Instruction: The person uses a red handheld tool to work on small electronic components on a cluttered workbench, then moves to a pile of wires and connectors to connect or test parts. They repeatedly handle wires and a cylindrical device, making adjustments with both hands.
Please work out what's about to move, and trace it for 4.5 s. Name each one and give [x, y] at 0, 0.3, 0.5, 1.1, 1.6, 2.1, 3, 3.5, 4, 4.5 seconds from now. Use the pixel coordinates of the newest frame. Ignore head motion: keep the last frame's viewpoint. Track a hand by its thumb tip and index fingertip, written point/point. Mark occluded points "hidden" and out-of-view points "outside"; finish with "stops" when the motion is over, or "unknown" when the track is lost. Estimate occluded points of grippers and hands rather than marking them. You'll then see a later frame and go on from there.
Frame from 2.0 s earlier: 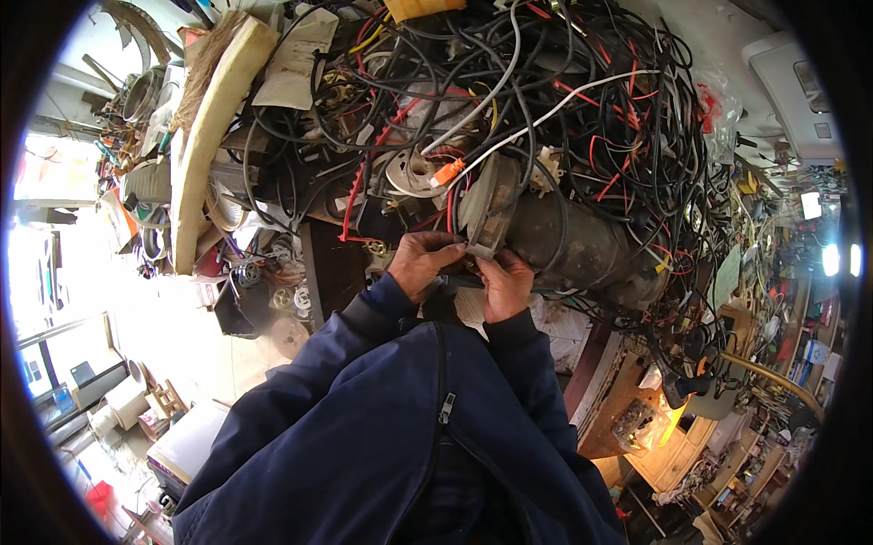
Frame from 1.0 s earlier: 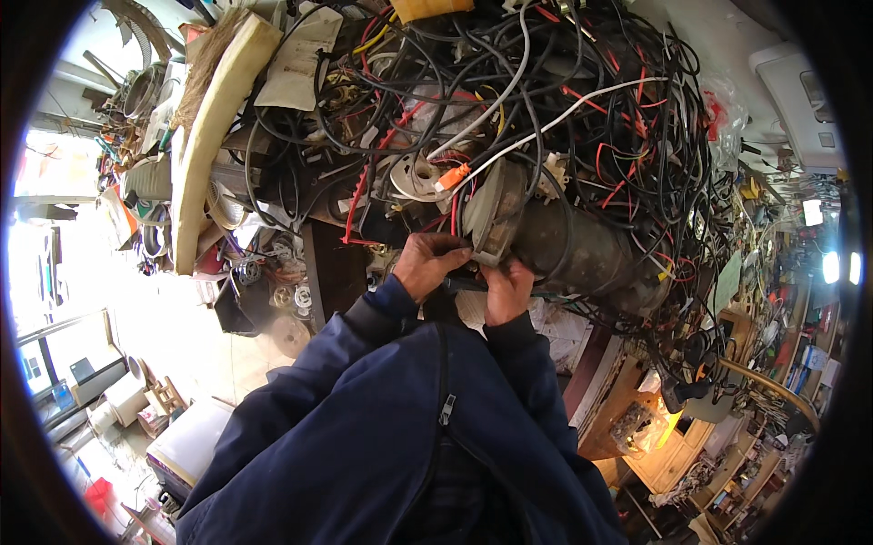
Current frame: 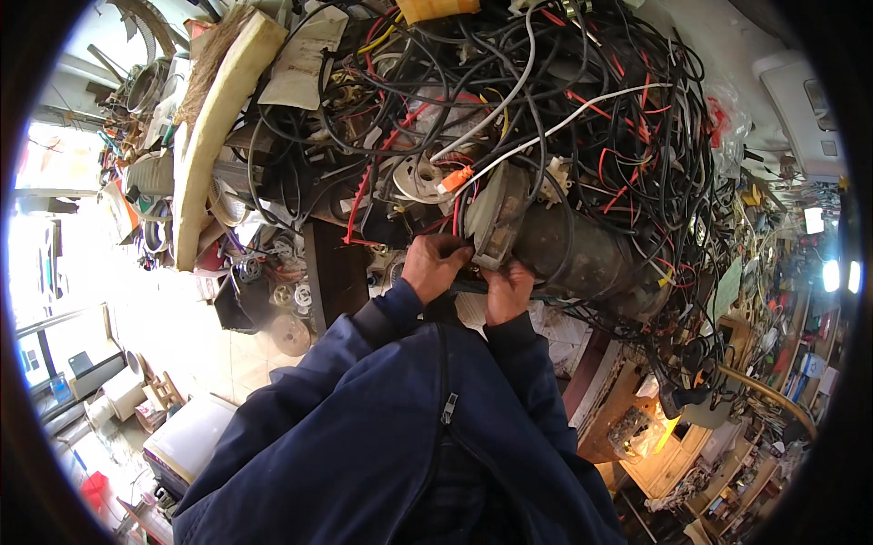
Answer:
left hand: [465, 255]/[464, 253] [465, 257]/[464, 252] [463, 258]/[464, 251] [465, 258]/[463, 252] [465, 256]/[465, 250] [448, 257]/[450, 254] [455, 340]/[464, 324] [502, 436]/[501, 428] [535, 499]/[533, 494] [589, 522]/[585, 520]
right hand: [480, 263]/[484, 246] [483, 264]/[484, 246] [482, 263]/[484, 244] [482, 267]/[487, 245] [482, 264]/[489, 243] [499, 271]/[494, 258] [507, 397]/[516, 391] [482, 488]/[482, 487] [514, 525]/[515, 524] [574, 532]/[575, 529]

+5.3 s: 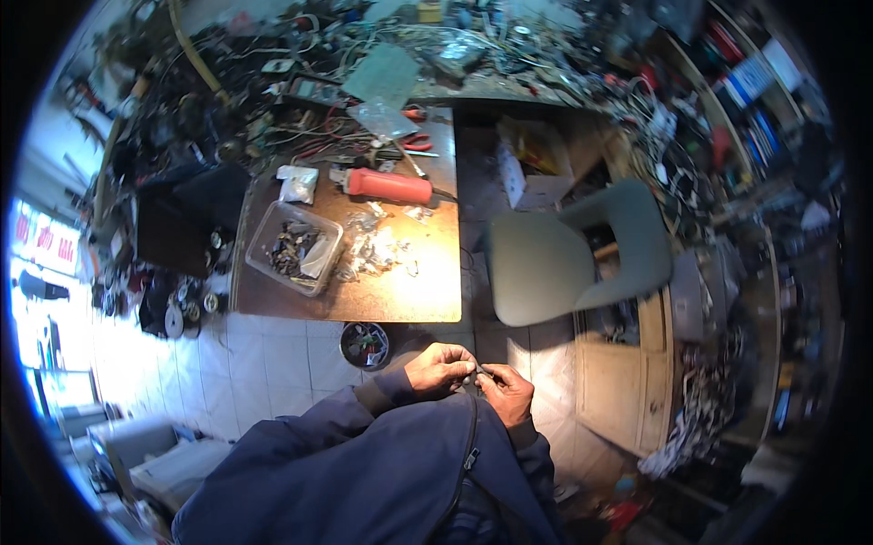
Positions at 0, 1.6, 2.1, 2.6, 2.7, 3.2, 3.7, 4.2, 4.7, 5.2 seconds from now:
red angle grinder: [385, 187] [371, 184] [374, 178] [373, 176] [373, 179] [369, 183] [366, 191] stops
small carbon brush with spring: [479, 371] [402, 188] [401, 189] [398, 189] [398, 190] [396, 202] [390, 191] stops
left hand: [476, 365]/[476, 371] [415, 207]/[399, 224] [415, 203]/[403, 213] [416, 198]/[402, 212] [416, 202]/[402, 214] [411, 207]/[399, 221] [413, 208]/[397, 224] [414, 205]/[396, 220] stops
right hand: [480, 377]/[483, 367] [410, 182]/[405, 181] [403, 187]/[398, 188] [403, 185]/[403, 186] [403, 186]/[401, 186] [400, 200]/[397, 203] [391, 189]/[389, 194] stops

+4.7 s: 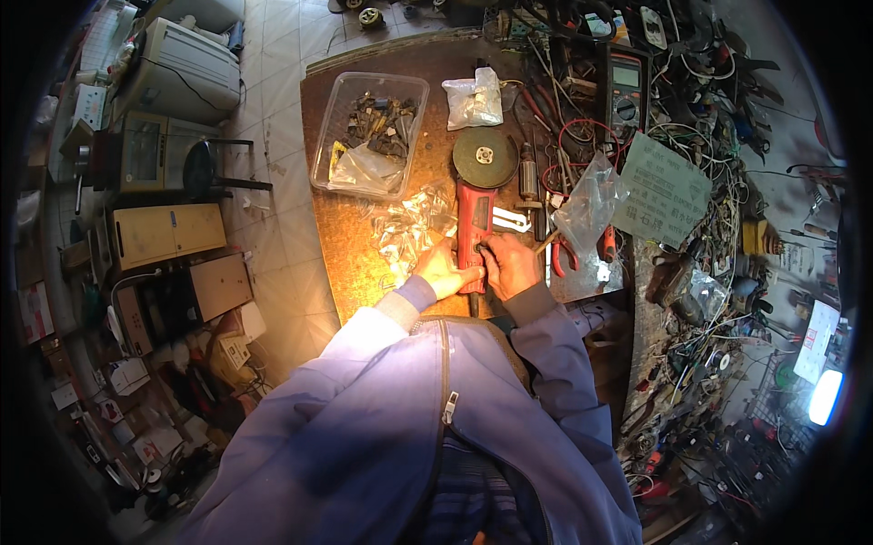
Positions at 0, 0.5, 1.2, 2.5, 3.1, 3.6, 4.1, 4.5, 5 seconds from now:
right hand: [486, 252]/[485, 240] [484, 252]/[486, 246] [486, 253]/[488, 247] [487, 254]/[486, 243] [487, 254]/[488, 245] [492, 252]/[493, 243] [493, 262]/[493, 251] stops

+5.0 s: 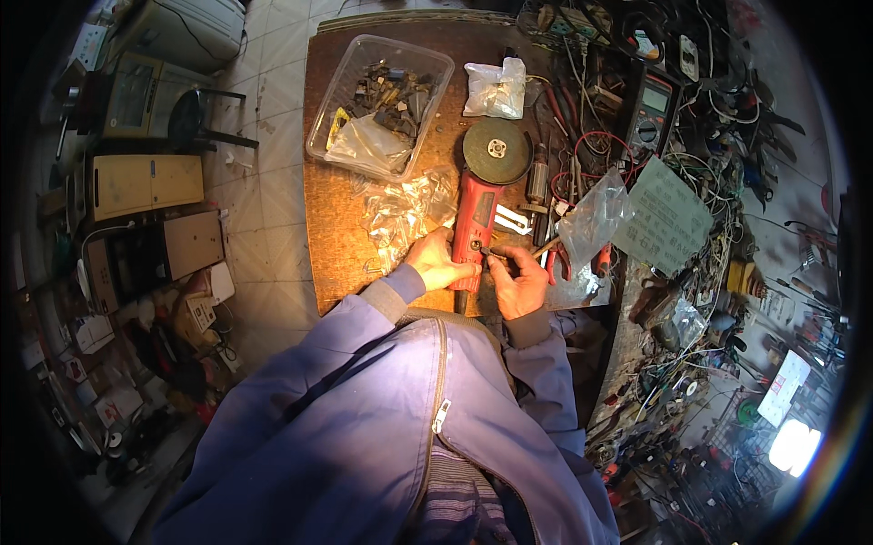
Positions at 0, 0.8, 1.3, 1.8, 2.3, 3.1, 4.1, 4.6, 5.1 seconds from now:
small carbon brush with spring: [484, 252] [478, 244] [484, 247] [483, 246] [483, 247] [485, 252] [487, 255] [453, 268] [460, 266]
left hand: [473, 270]/[458, 245] [470, 265]/[459, 246] [472, 267]/[462, 247] [474, 270]/[461, 246] [473, 269]/[463, 246] [476, 271]/[461, 247] [443, 252]/[457, 234] [462, 254]/[484, 238] [455, 264]/[476, 229]
right hand: [493, 260]/[494, 251] [484, 253]/[482, 243] [484, 253]/[489, 230] [489, 254]/[491, 242] [488, 254]/[490, 241] [490, 261]/[491, 249] [493, 267]/[500, 251] [460, 277]/[467, 263] [468, 263]/[474, 256]

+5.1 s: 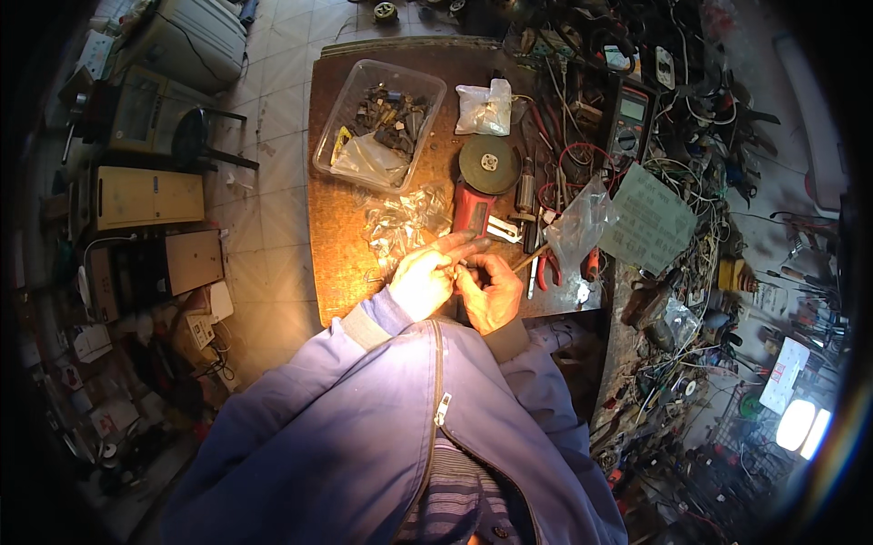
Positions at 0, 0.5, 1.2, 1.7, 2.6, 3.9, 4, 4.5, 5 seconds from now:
red angle grinder: [475, 211] [475, 211] [475, 211] [473, 216] [474, 215] [474, 218] [472, 217] [458, 219] [458, 219]
small carbon brush with spring: [456, 271] [478, 273] [476, 267] [475, 253] [477, 255] [499, 259] [498, 258] [392, 265] [230, 285]
left hand: [451, 268]/[470, 236] [473, 271]/[467, 272] [463, 262]/[467, 266] [465, 275]/[442, 251] [462, 275]/[452, 255] [469, 276]/[449, 255] [465, 275]/[446, 253] [377, 278]/[381, 259] [220, 290]/[225, 280]
right hand: [463, 269]/[468, 262] [471, 277]/[477, 269] [473, 273]/[476, 262] [479, 260]/[483, 251] [478, 259]/[488, 254] [508, 263]/[503, 258] [508, 263]/[504, 258] [404, 262]/[398, 266] [232, 289]/[236, 290]

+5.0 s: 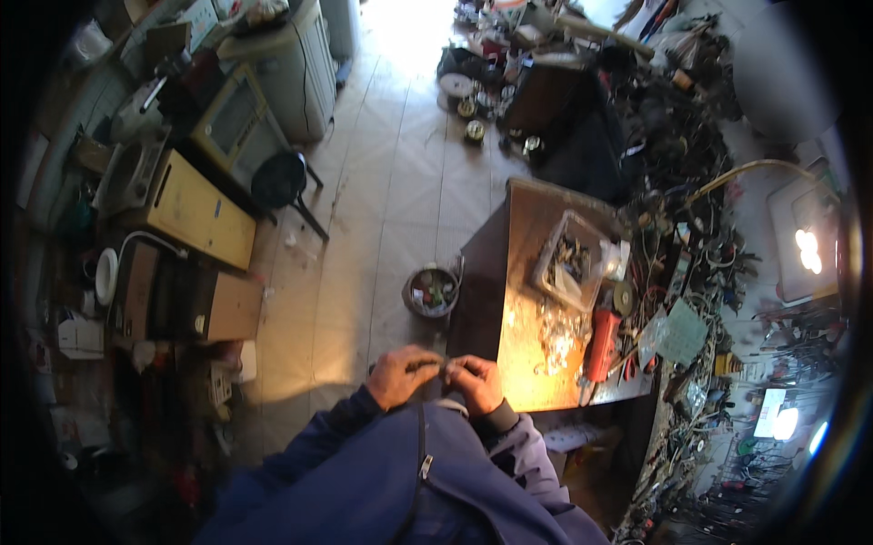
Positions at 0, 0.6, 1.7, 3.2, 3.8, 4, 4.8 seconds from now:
small carbon brush with spring: [446, 365] [387, 252] hidden hidden hidden hidden hidden
left hand: [435, 369]/[436, 359] [378, 254]/[386, 249] [504, 83]/[504, 91] [622, 99]/[626, 105] [617, 104]/[620, 107] stops
right hand: [450, 369]/[445, 371] [391, 253]/[386, 257] [535, 121]/[535, 122] [628, 109]/[627, 108] stops

